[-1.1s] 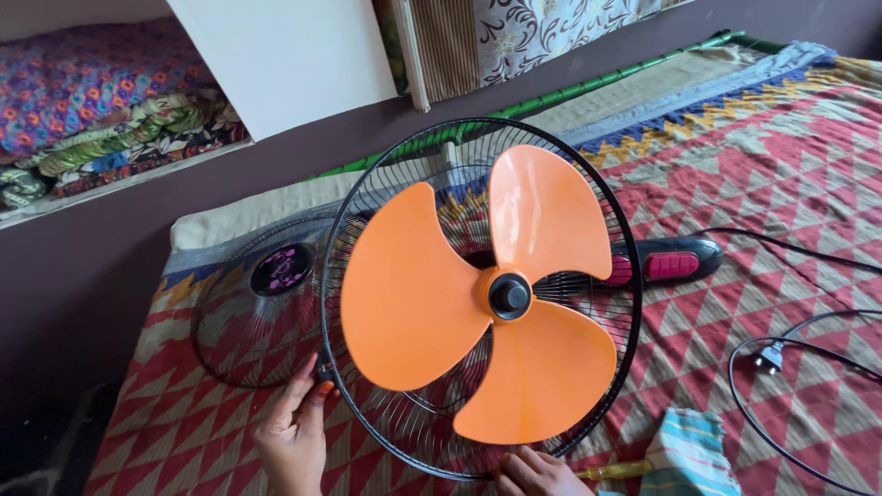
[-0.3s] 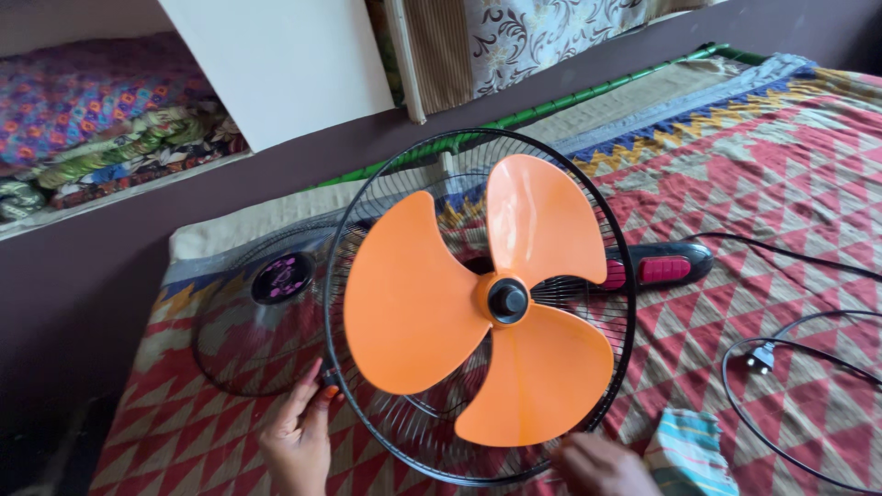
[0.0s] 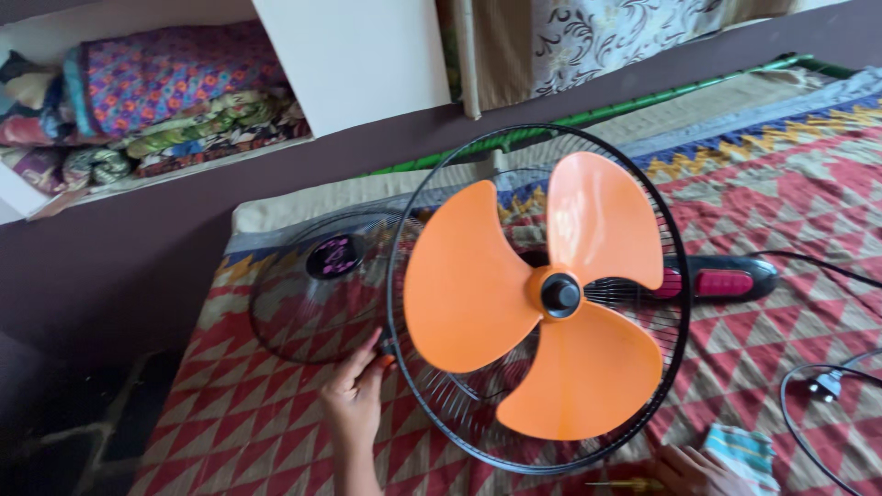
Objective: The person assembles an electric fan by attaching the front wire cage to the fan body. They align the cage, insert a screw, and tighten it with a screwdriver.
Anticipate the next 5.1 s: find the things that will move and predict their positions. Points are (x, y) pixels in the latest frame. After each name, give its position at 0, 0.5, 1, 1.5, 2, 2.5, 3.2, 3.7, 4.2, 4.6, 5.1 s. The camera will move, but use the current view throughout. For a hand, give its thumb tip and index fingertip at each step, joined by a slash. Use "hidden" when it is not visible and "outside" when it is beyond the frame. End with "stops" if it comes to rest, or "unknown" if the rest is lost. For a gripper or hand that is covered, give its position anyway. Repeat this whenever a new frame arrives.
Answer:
yellow-handled screwdriver: (637, 484) (499, 457) (407, 421) (403, 418) (402, 415) (401, 413) (395, 411) (401, 409) (403, 406) (396, 409) (393, 408)
left hand: (380, 360)/(374, 331) (379, 345)/(381, 323) stops
right hand: (670, 488)/(666, 470) (521, 480)/(522, 447) (422, 442)/(434, 426) (416, 440)/(430, 427) (418, 442)/(430, 428) (418, 436)/(426, 423) (406, 430)/(418, 423) (428, 416)/(416, 418) (415, 422)/(427, 413) (414, 431)/(420, 413) (404, 427)/(416, 413)

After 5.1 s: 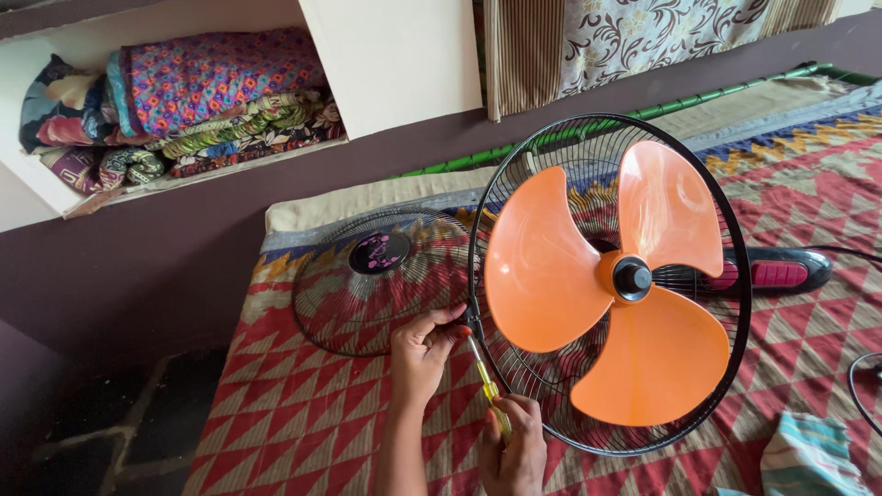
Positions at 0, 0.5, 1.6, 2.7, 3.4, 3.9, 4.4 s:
yellow-handled screwdriver: (491, 390) (494, 387) (514, 391) stops
right hand: (490, 413)/(505, 398) (495, 410)/(506, 378) (526, 419)/(526, 376) (528, 407)/(525, 371) (522, 418)/(524, 383) (524, 422)/(520, 385) (518, 410)/(524, 374)

